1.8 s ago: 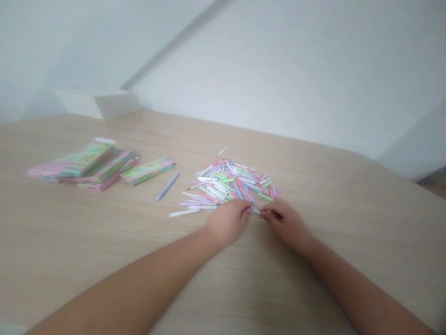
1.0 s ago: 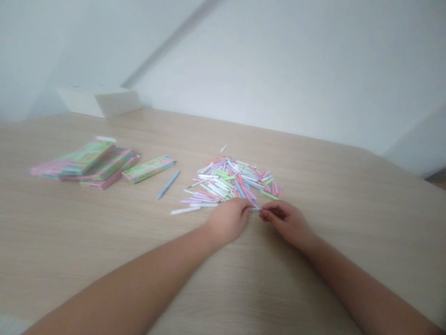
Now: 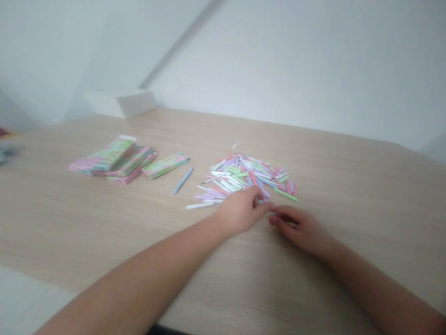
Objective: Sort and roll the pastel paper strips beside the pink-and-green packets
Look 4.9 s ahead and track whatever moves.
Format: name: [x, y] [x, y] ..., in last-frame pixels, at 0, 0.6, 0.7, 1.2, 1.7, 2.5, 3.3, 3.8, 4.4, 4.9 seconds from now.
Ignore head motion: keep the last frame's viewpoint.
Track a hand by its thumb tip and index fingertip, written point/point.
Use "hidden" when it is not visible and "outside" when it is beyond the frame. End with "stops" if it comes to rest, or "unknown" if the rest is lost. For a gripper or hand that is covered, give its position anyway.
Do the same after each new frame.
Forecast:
left hand: [270, 205]/[261, 204] [251, 209]/[257, 196] [253, 212]/[259, 201] [251, 203]/[242, 197] [249, 198]/[257, 188] [257, 184]/[261, 182] [274, 203]/[283, 185] [272, 308]/[281, 255] [274, 206]/[271, 186] [270, 209]/[268, 197]
right hand: [273, 219]/[265, 212] [271, 217]/[266, 211] [271, 217]/[265, 210] [272, 210]/[266, 204] [266, 220]/[256, 215] [266, 224]/[255, 219] [273, 238]/[263, 234] [269, 222]/[262, 214] [277, 203]/[276, 198] [294, 192]/[294, 189]

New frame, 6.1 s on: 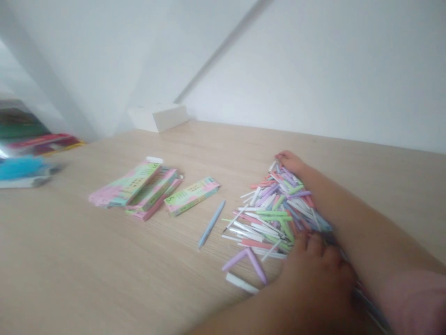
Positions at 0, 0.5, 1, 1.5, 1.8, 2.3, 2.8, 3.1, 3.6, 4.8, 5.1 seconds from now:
small pale pen tip: hidden hidden hidden hidden hidden hidden hidden [381, 298] [368, 322] outside outside
left hand: [372, 303]/[349, 268] [375, 304]/[352, 274] [367, 295]/[357, 274] [371, 304]/[372, 277] [373, 306]/[371, 280] [372, 305]/[370, 280] [370, 304]/[369, 276] [359, 295]/[359, 259] outside [360, 333]/[355, 334] outside
right hand: [278, 157]/[276, 159] [272, 165]/[272, 168] [282, 174]/[281, 177] [294, 174]/[292, 177] [293, 175]/[288, 169] [284, 179]/[284, 181] [295, 170]/[293, 173] [380, 287]/[364, 290] [368, 324]/[353, 321] outside/[390, 322] outside/[377, 320]

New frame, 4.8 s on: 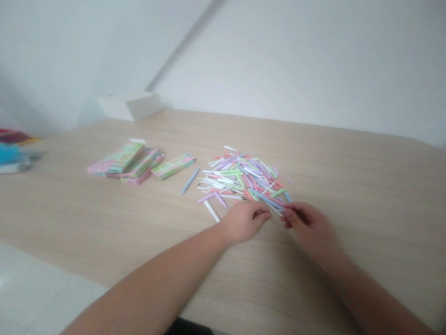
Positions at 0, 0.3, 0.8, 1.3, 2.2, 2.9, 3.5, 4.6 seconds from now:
small pale pen tip: [282, 213] [277, 215] [277, 216] [277, 217] [278, 219] [278, 218] [278, 222] hidden
left hand: [269, 215]/[269, 219] [271, 217]/[271, 220] [270, 217]/[270, 221] [270, 218]/[270, 222] [272, 220]/[272, 222] [271, 219]/[272, 221] [273, 222]/[274, 225] [273, 221]/[282, 218]
right hand: [284, 209]/[283, 207] [282, 212]/[280, 210] [282, 213]/[281, 213] [283, 216]/[281, 213] [285, 219]/[279, 217] [288, 220]/[281, 218] [281, 224]/[278, 221] [258, 182]/[260, 182]

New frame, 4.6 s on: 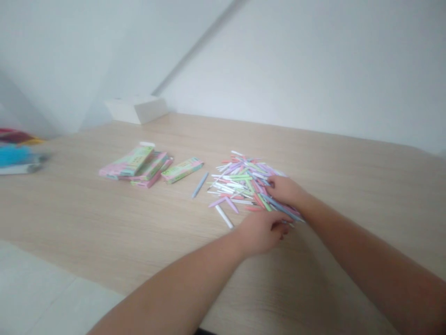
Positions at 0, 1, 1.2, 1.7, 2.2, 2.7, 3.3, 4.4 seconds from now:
left hand: [285, 227]/[293, 224] [288, 229]/[297, 224] [288, 230]/[297, 225] [287, 229]/[295, 226] [288, 230]/[296, 225] [288, 230]/[296, 225] [291, 235]/[299, 230] [295, 238]/[300, 236]
right hand: [267, 187]/[268, 187] [262, 176]/[264, 176] [263, 178]/[264, 178] [271, 173]/[271, 175] [288, 173]/[287, 177] [286, 179]/[287, 179] [322, 173]/[318, 176] unknown

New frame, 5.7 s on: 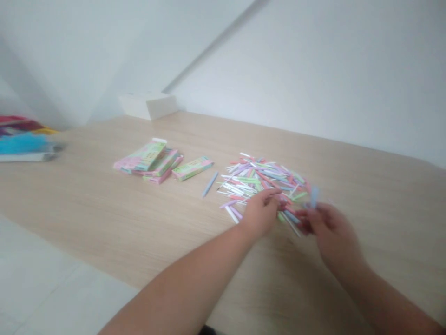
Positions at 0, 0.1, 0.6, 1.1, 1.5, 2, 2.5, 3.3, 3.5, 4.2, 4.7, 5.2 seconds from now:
light blue tube: [314, 198] [297, 216] [289, 221] [299, 221] [300, 219] [299, 216] [300, 234] [282, 236] stops
left hand: [280, 197]/[284, 192] [277, 193]/[281, 190] [279, 197]/[281, 195] [288, 206]/[292, 202] [302, 225]/[301, 213] [301, 218]/[301, 220] [293, 234]/[288, 231] [277, 233]/[273, 231] [275, 235]/[275, 229] [269, 192]/[274, 188] [282, 205]/[281, 197] [289, 232]/[285, 227]
right hand: [301, 207]/[302, 208] [293, 223]/[293, 226] [284, 231]/[283, 236] [287, 227]/[285, 230] [291, 226]/[283, 220] [286, 232]/[277, 226] [298, 225]/[296, 212] [301, 245]/[291, 228] [314, 269]/[298, 239] [310, 273]/[301, 275] [301, 249]/[301, 254] [301, 243]/[286, 228]

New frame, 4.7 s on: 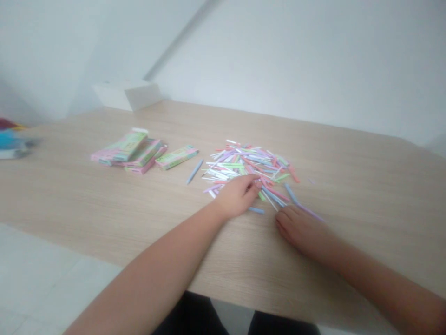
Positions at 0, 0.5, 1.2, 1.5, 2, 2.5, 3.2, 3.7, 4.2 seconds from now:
thin white pen refill: [270, 200] [274, 204] [280, 213] [274, 227] [282, 213] [282, 219] [284, 216] [283, 207] [282, 208]
left hand: [261, 185]/[263, 179] [269, 209]/[266, 206] [270, 217]/[267, 211] [280, 231]/[272, 219] [277, 228]/[273, 221] [272, 220]/[267, 220] [274, 218]/[271, 215] [269, 211]/[273, 209] [264, 211]/[271, 209]
right hand: [281, 224]/[281, 229] [282, 219]/[268, 207] [285, 222]/[271, 212] [286, 229]/[273, 224] [291, 217]/[282, 215] [290, 216]/[286, 219] [291, 214]/[287, 216] [291, 210]/[286, 209] [290, 214]/[285, 214]

